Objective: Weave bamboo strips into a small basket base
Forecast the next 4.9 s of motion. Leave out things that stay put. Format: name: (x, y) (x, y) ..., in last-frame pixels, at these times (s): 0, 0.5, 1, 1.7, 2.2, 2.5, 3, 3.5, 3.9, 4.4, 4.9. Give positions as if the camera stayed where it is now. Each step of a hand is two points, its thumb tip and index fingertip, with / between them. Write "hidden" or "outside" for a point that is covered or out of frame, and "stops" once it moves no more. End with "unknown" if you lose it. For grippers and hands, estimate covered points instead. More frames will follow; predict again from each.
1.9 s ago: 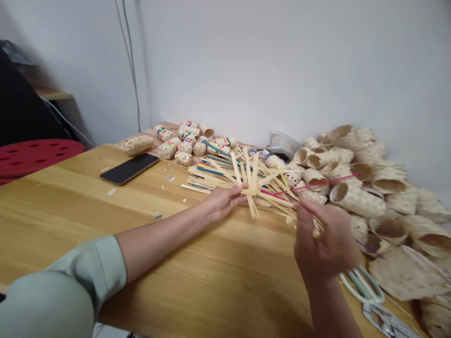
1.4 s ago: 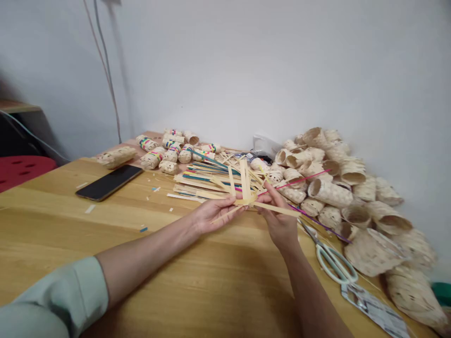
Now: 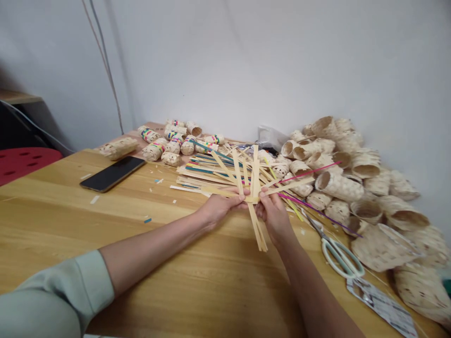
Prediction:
partly woven bamboo strip base: (252, 197) (245, 189) (246, 193) (252, 192) (250, 193) (251, 194) (255, 192) (252, 192) stops
left hand: (248, 198)/(250, 194) (239, 189)/(242, 185) (244, 193)/(246, 190) (254, 200)/(258, 188) (256, 198)/(251, 193) (254, 200)/(254, 196) (255, 201)/(261, 197) (250, 196)/(257, 198) (252, 200)/(259, 200) (250, 194)/(253, 199) (247, 193)/(252, 198)
right hand: (259, 191)/(260, 192) (257, 192)/(262, 187) (253, 196)/(260, 184) (258, 193)/(256, 197) (254, 195)/(256, 200) (253, 198)/(256, 202) (257, 195)/(259, 201) (254, 194)/(253, 195) (255, 193)/(252, 188) (255, 194)/(251, 191) (248, 197)/(248, 197)

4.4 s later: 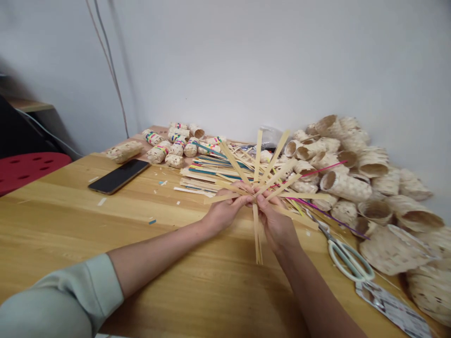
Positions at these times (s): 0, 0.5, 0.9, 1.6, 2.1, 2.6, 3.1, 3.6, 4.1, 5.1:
left hand: (253, 195)/(256, 200) (251, 194)/(255, 199) (253, 200)/(265, 195) (257, 203)/(255, 205) (259, 203)/(252, 205) (262, 204)/(258, 189) (261, 200)/(257, 200) (261, 199)/(257, 198) (258, 210)/(261, 190) (255, 201)/(247, 203)
right hand: (258, 195)/(254, 191) (251, 198)/(251, 198) (261, 194)/(260, 201) (255, 201)/(251, 204) (254, 201)/(252, 205) (256, 203)/(254, 207) (258, 203)/(254, 201) (255, 201)/(252, 202) (250, 204)/(250, 208) unknown

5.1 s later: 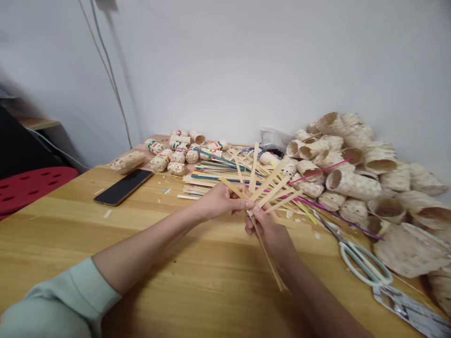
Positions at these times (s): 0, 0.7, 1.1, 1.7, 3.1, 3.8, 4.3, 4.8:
partly woven bamboo strip base: (252, 200) (248, 190) (252, 197) (255, 204) (250, 194) (257, 203) (255, 205) (242, 186)
left hand: (259, 206)/(252, 208) (238, 183)/(235, 190) (245, 191)/(240, 200) (249, 199)/(244, 207) (240, 187)/(236, 196) (251, 202)/(244, 212) (252, 208)/(245, 212) (244, 186)/(238, 194)

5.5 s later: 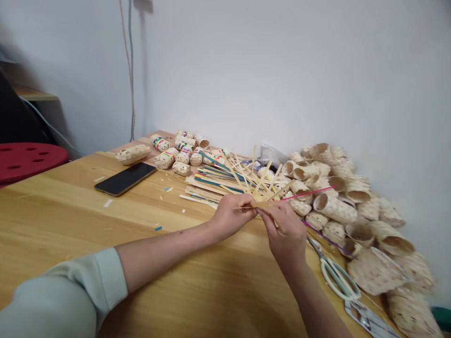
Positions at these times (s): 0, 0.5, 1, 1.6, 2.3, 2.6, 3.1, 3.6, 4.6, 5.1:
partly woven bamboo strip base: (259, 199) (271, 196) (267, 189) (265, 187) (266, 185) (265, 186) (258, 188) (255, 189) (261, 197) (260, 199)
left hand: (257, 210)/(257, 213) (265, 204)/(274, 207) (263, 199)/(270, 202) (262, 193)/(266, 196) (259, 193)/(266, 199) (259, 193)/(268, 194) (257, 190)/(261, 191) (256, 189)/(257, 201) (255, 182)/(253, 195) (256, 188)/(250, 196)
right hand: (262, 210)/(256, 207) (273, 203)/(271, 204) (277, 197)/(274, 199) (268, 195)/(265, 196) (268, 193)/(266, 195) (268, 191)/(266, 194) (264, 198)/(258, 198) (261, 196)/(260, 203) (273, 195)/(273, 203) (271, 195)/(271, 203)

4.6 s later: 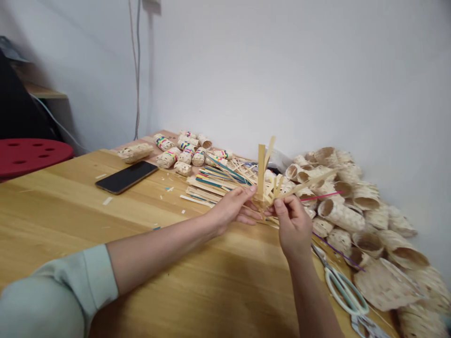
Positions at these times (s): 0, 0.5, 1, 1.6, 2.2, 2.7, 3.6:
partly woven bamboo strip base: (264, 201) (262, 202) (262, 203) (262, 203) (269, 202) (271, 206) (272, 214)
left hand: (258, 185)/(255, 198) (259, 190)/(252, 199) (269, 200)/(262, 203) (253, 183)/(264, 203) (258, 191)/(252, 208) (249, 211)/(250, 207) (147, 179)/(141, 163)
right hand: (277, 199)/(276, 207) (274, 199)/(274, 207) (271, 200)/(270, 210) (273, 200)/(273, 207) (282, 199)/(281, 206) (279, 212)/(279, 219) (277, 220)/(277, 224)

